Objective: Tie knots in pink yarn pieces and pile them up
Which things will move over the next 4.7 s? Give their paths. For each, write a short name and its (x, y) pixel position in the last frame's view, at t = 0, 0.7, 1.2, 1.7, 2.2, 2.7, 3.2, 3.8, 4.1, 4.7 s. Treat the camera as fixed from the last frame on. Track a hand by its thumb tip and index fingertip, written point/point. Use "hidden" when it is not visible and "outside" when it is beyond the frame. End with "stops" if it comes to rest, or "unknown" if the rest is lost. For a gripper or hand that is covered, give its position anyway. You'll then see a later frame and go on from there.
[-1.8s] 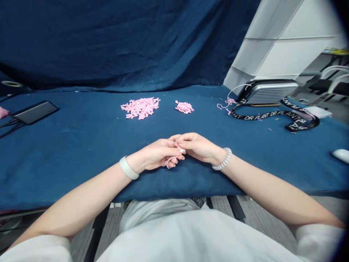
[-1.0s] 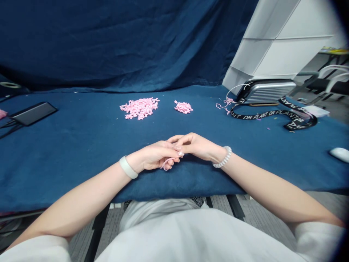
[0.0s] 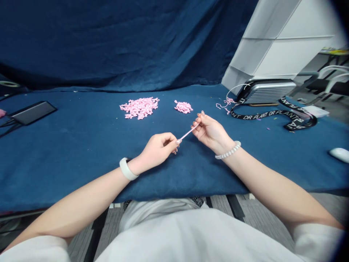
short pink yarn piece: (187, 135) (183, 143) (178, 139) (176, 146) (174, 152) (173, 157) (175, 152) (176, 146) (173, 144) (177, 146)
left hand: (182, 143)/(177, 149) (189, 159)/(189, 167) (177, 134)/(178, 147) (172, 128)/(172, 142) (174, 130)/(173, 144) (181, 140)/(177, 155) (178, 137)/(174, 151) (175, 137)/(176, 135) (170, 132)/(171, 127) (176, 136)/(176, 138)
right hand: (198, 115)/(197, 117) (178, 132)/(179, 137) (177, 130)/(178, 136) (178, 131)/(178, 138) (175, 141)/(178, 146) (175, 153)/(177, 157) (171, 148)/(175, 153) (177, 134)/(183, 140) stops

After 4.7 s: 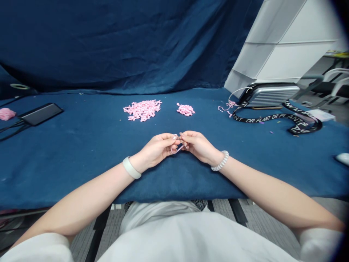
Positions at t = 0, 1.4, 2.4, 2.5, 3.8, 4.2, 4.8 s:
left hand: (178, 138)/(178, 140) (181, 138)/(178, 145) (183, 142)/(179, 149) (183, 142)/(178, 149) (186, 149)/(182, 156) (184, 146)/(180, 153) (184, 144)/(178, 151)
right hand: (179, 136)/(184, 142) (180, 140)/(183, 144) (182, 135)/(176, 139) (184, 133)/(176, 136) (182, 143)/(187, 150) (184, 136)/(188, 145) (182, 145)/(175, 142)

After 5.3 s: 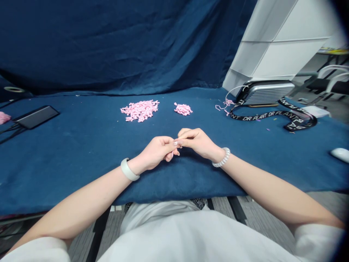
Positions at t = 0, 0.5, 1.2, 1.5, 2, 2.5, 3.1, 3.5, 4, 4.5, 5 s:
short pink yarn piece: (176, 144) (178, 144) (181, 137) (181, 138) (180, 144) (176, 138) (174, 133) (174, 139) (171, 135) (174, 139) (176, 142)
left hand: (181, 143)/(176, 152) (182, 149)/(180, 152) (180, 145)/(181, 144) (178, 145)/(178, 149) (178, 148)/(180, 152) (178, 144)/(179, 144) (176, 137)/(176, 140) (177, 138)/(176, 140) (170, 132)/(168, 130) (176, 139)/(175, 141) (179, 142)/(177, 144)
right hand: (177, 143)/(175, 144) (177, 139)/(178, 143) (184, 128)/(186, 134) (183, 128)/(186, 134) (176, 135)/(180, 142) (174, 135)/(178, 142) (175, 133)/(178, 140) (177, 133)/(178, 137) (175, 135)/(176, 138) (178, 134)/(177, 136) (178, 135)/(178, 136)

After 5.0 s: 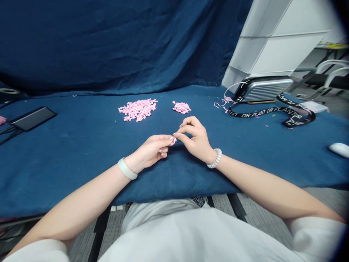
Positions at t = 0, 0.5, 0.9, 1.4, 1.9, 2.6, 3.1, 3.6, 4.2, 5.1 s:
short pink yarn piece: (174, 140) (174, 143) (173, 139) (175, 148) (170, 134) (173, 137) (173, 141) (172, 143) (175, 145) (175, 139)
left hand: (177, 141)/(175, 143) (178, 144)/(174, 147) (175, 140)/(170, 140) (179, 149)/(176, 150) (169, 132)/(166, 130) (176, 138)/(168, 138) (176, 141)/(175, 142) (178, 147)/(175, 147) (179, 143)/(173, 145) (175, 139)/(170, 142)
right hand: (176, 134)/(176, 135) (173, 134)/(177, 139) (175, 130)/(178, 141) (174, 146)/(169, 148) (173, 132)/(174, 136) (174, 133)/(175, 137) (173, 136)/(173, 139) (170, 141)/(174, 142) (171, 135)/(176, 149) (173, 134)/(176, 143)

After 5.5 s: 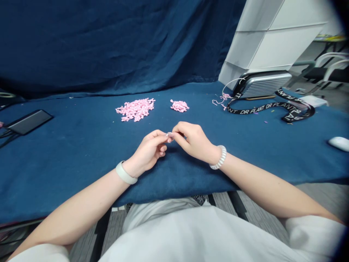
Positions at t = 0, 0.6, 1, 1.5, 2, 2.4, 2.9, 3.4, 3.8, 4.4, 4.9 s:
short pink yarn piece: (169, 136) (169, 138) (169, 138) (171, 140) (171, 142) (171, 145) hidden hidden hidden hidden hidden
left hand: (170, 136)/(166, 139) (171, 138)/(165, 141) (172, 137)/(165, 142) (174, 139)/(169, 143) (174, 141)/(170, 145) (174, 143)/(171, 147) (166, 136)/(164, 136) (166, 135)/(164, 135) (167, 136)/(166, 136) (166, 135)/(166, 137) (163, 132)/(163, 130)
right hand: (173, 134)/(174, 138) (173, 146)/(176, 146) (176, 141)/(173, 140) (174, 143)/(173, 143) (176, 143)/(174, 145) (175, 144)/(176, 144) (173, 146)/(174, 147) (173, 148)/(176, 150) (171, 149)/(174, 148) (169, 150)/(170, 148) (169, 141)/(173, 141)

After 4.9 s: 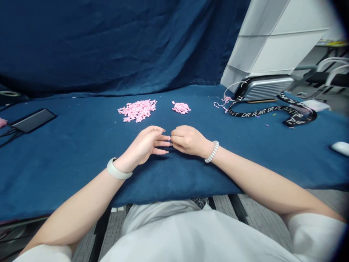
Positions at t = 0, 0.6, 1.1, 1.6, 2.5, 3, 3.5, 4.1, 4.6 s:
left hand: (165, 134)/(165, 132) (162, 132)/(165, 132) (167, 135)/(165, 132) (169, 135)/(168, 135) (170, 136)/(170, 138) (171, 132)/(170, 132) (172, 136)/(169, 137) (164, 132)/(163, 135) (172, 135)/(171, 134)
right hand: (171, 143)/(175, 142) (170, 144)/(173, 146) (170, 143)/(172, 144) (171, 137)/(172, 139) (173, 132)/(174, 136) (173, 131)/(172, 133) (172, 135)/(170, 135) (174, 134)/(174, 135) (171, 135)/(172, 138)

